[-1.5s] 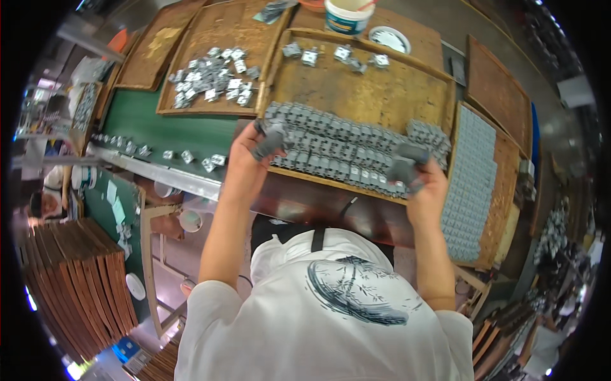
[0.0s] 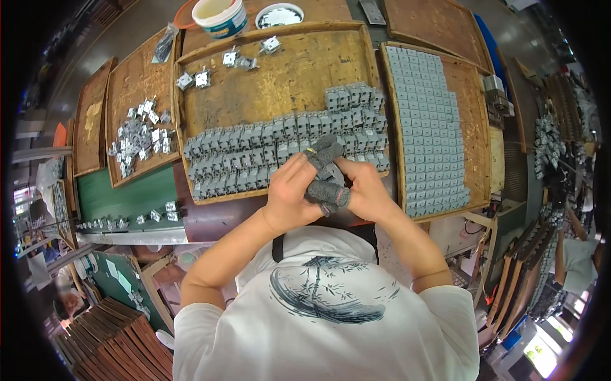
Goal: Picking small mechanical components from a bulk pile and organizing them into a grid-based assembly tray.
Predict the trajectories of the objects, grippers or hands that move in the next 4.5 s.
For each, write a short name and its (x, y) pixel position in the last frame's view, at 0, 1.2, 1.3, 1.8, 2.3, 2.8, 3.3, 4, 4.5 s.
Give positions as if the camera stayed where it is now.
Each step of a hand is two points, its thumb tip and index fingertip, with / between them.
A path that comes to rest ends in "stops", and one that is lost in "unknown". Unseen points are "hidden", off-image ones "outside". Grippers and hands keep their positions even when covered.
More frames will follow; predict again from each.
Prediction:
metal switch body: (325, 171) (320, 102) stops
metal switch body: hidden hidden (174, 208) (176, 175) (285, 176) (303, 168) (325, 144) (315, 120) (308, 105)
grey square cover: hidden (466, 102) (455, 107) (348, 140) (306, 175) (313, 173) hidden hidden hidden
metal switch body: hidden hidden hidden hidden (171, 205) (171, 205) (171, 205) (171, 205) (183, 199)
left hand: (331, 192)/(332, 152) (178, 179)/(169, 171) (159, 202)/(154, 200) (182, 186)/(175, 170) (283, 192)/(283, 165) (304, 185)/(297, 145) (319, 153)/(328, 119) (297, 126)/(295, 97) (173, 205)/(165, 206)
right hand: (322, 190)/(327, 171) (463, 98)/(463, 92) (454, 105)/(453, 95) (343, 151)/(341, 131) (311, 185)/(318, 170) (319, 184)/(323, 165) (364, 153)/(368, 146) (458, 101)/(457, 103) (438, 101)/(438, 90)

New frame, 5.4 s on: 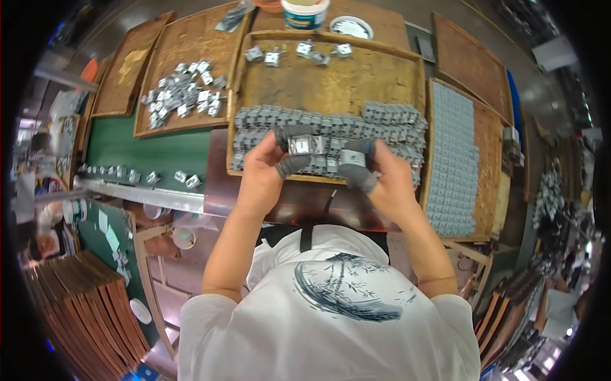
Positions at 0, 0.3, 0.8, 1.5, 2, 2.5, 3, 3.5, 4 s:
metal switch body: (305, 145) (355, 160) (365, 157) (349, 99) (364, 109) stops
grey square cover: (352, 158) (368, 164) (370, 165) hidden hidden hidden hidden hidden hidden
metal switch body: (319, 58) (319, 58) (319, 58) (319, 58) (319, 58) (323, 69) (353, 136) (366, 159) (374, 171)
grey square cover: hidden hidden hidden hidden (477, 160) (486, 155) (392, 149) (375, 162) (380, 175)
left hand: (304, 158)/(304, 132) (341, 174)/(355, 146) (359, 175)/(368, 137) (336, 112)/(345, 93) (341, 99)/(344, 81) (312, 74)/(315, 59) (350, 147)/(354, 127) (351, 180)/(366, 145) (370, 191)/(377, 158)
right hand: (350, 169)/(354, 150) (371, 172)/(382, 160) (364, 171)/(376, 162) (457, 146)/(459, 149) (475, 154)/(474, 154) (488, 152)/(486, 146) (392, 157)/(397, 137) (379, 169)/(387, 160) (364, 185)/(372, 175)

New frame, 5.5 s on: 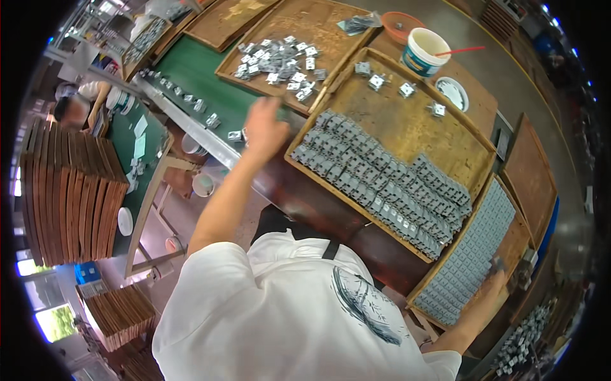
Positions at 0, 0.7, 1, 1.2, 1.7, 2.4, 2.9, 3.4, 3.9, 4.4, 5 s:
metal switch body: hidden (287, 128) (372, 190) (389, 204) (403, 203) (417, 217) (403, 144) (409, 154) stops
grey square cover: (497, 266) (466, 221) (392, 208) (399, 216) (407, 209) hidden hidden hidden hidden hidden hidden
metal switch body: hidden hidden hidden hidden hidden hidden hidden (261, 135) (262, 137) (351, 159) (406, 213)
grey square cover: hidden hidden hidden hidden hidden hidden (485, 263) (503, 270) (476, 237) (440, 215) (407, 219)
left hand: (282, 123)/(280, 107) (281, 137)/(285, 124) (364, 199)/(378, 175) (377, 213)/(394, 194) (386, 218)/(406, 193) (407, 217)/(430, 199) (391, 144)/(406, 141) (329, 138)/(339, 122) (258, 146)/(255, 134) (339, 155)/(347, 149) (386, 221)/(406, 205)
right hand: (498, 260)/(497, 258) (459, 221)/(467, 209) (389, 218)/(403, 203) (397, 224)/(412, 217) (407, 223)/(416, 217) (414, 224)/(427, 211) (488, 259)/(487, 263) (501, 267)/(503, 266) (474, 233)/(477, 228) (430, 219)/(441, 203) (403, 227)/(417, 223)

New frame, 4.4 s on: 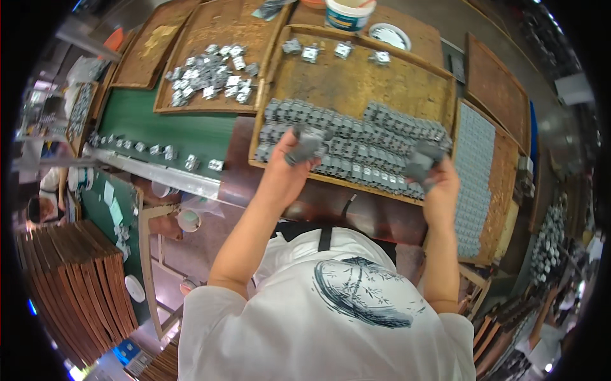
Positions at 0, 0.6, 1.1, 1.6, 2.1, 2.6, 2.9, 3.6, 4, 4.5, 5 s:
metal switch body: (313, 141) (389, 171) (390, 176) (344, 91) (352, 100) (359, 109) stops
grey square cover: (424, 160) (393, 176) (389, 182) hidden hidden hidden hidden hidden hidden hidden hidden
metal switch body: hidden hidden hidden hidden (226, 158) (211, 159) (235, 138) (313, 84) (320, 84) stops
grey square cover: hidden hidden hidden (492, 190) (492, 201) (478, 172) (453, 160) (436, 163) (427, 165) (398, 192) (380, 222)
left hand: (300, 140)/(307, 131) (373, 186)/(387, 163) (383, 192)/(393, 156) (322, 101)/(338, 85) (334, 116)/(347, 95) (215, 163)/(211, 156) (232, 141)/(229, 126) (307, 83)/(310, 76) (368, 125)/(383, 126) (372, 164)/(403, 161) (367, 178)/(396, 175)
right hand: (415, 167)/(421, 148) (392, 186)/(404, 176) (378, 188)/(391, 179) (487, 188)/(489, 187) (489, 193)/(490, 191) (479, 174)/(480, 164) (454, 160)/(453, 150) (453, 167)/(442, 156) (445, 174)/(434, 158) (396, 207)/(411, 186) (376, 223)/(378, 212)

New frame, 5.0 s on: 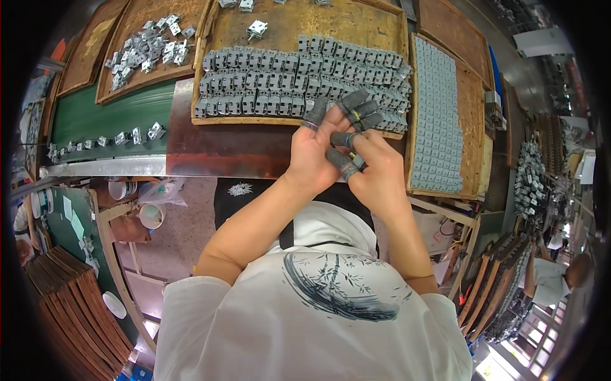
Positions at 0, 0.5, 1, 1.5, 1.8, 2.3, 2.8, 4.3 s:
grey square cover: (349, 155) (364, 139) (353, 149) (348, 148) (345, 148) (362, 146) (359, 149) (363, 156)
left hand: (323, 106)/(357, 99) (339, 140)/(340, 119) (332, 154)/(334, 145) (335, 155)/(333, 147) (329, 140)/(329, 137) (328, 141)/(334, 141) (340, 149)/(340, 144) (339, 159)/(346, 150)
right hand: (345, 158)/(345, 143) (367, 130)/(359, 131) (363, 139)/(354, 140) (362, 145)/(351, 146) (364, 147)/(355, 131) (361, 157)/(361, 140) (357, 158)/(362, 142) (361, 164)/(368, 147)

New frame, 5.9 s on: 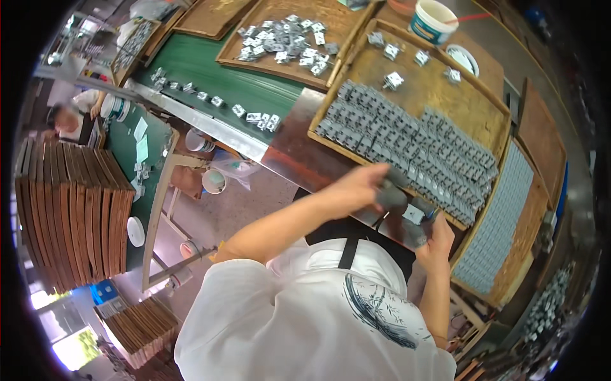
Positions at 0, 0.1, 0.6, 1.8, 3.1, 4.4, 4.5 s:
grey square cover: (413, 214) (423, 204) (418, 178) (427, 165) (411, 98) hidden hidden
metal switch body: (239, 110) (239, 110) (245, 104) (420, 158) (412, 92) (404, 110) (404, 110)
left hand: (402, 197)/(407, 181) (314, 125)/(313, 110) (247, 105)/(245, 101) (410, 170)/(419, 150) (398, 93)/(413, 82) (382, 84)/(381, 70) (385, 83)/(384, 68)
right hand: (409, 222)/(418, 206) (417, 211)/(427, 194) (411, 189)/(420, 170) (431, 177)/(437, 173) (453, 194)/(449, 193) (513, 250)/(514, 248) (519, 244)/(520, 242)

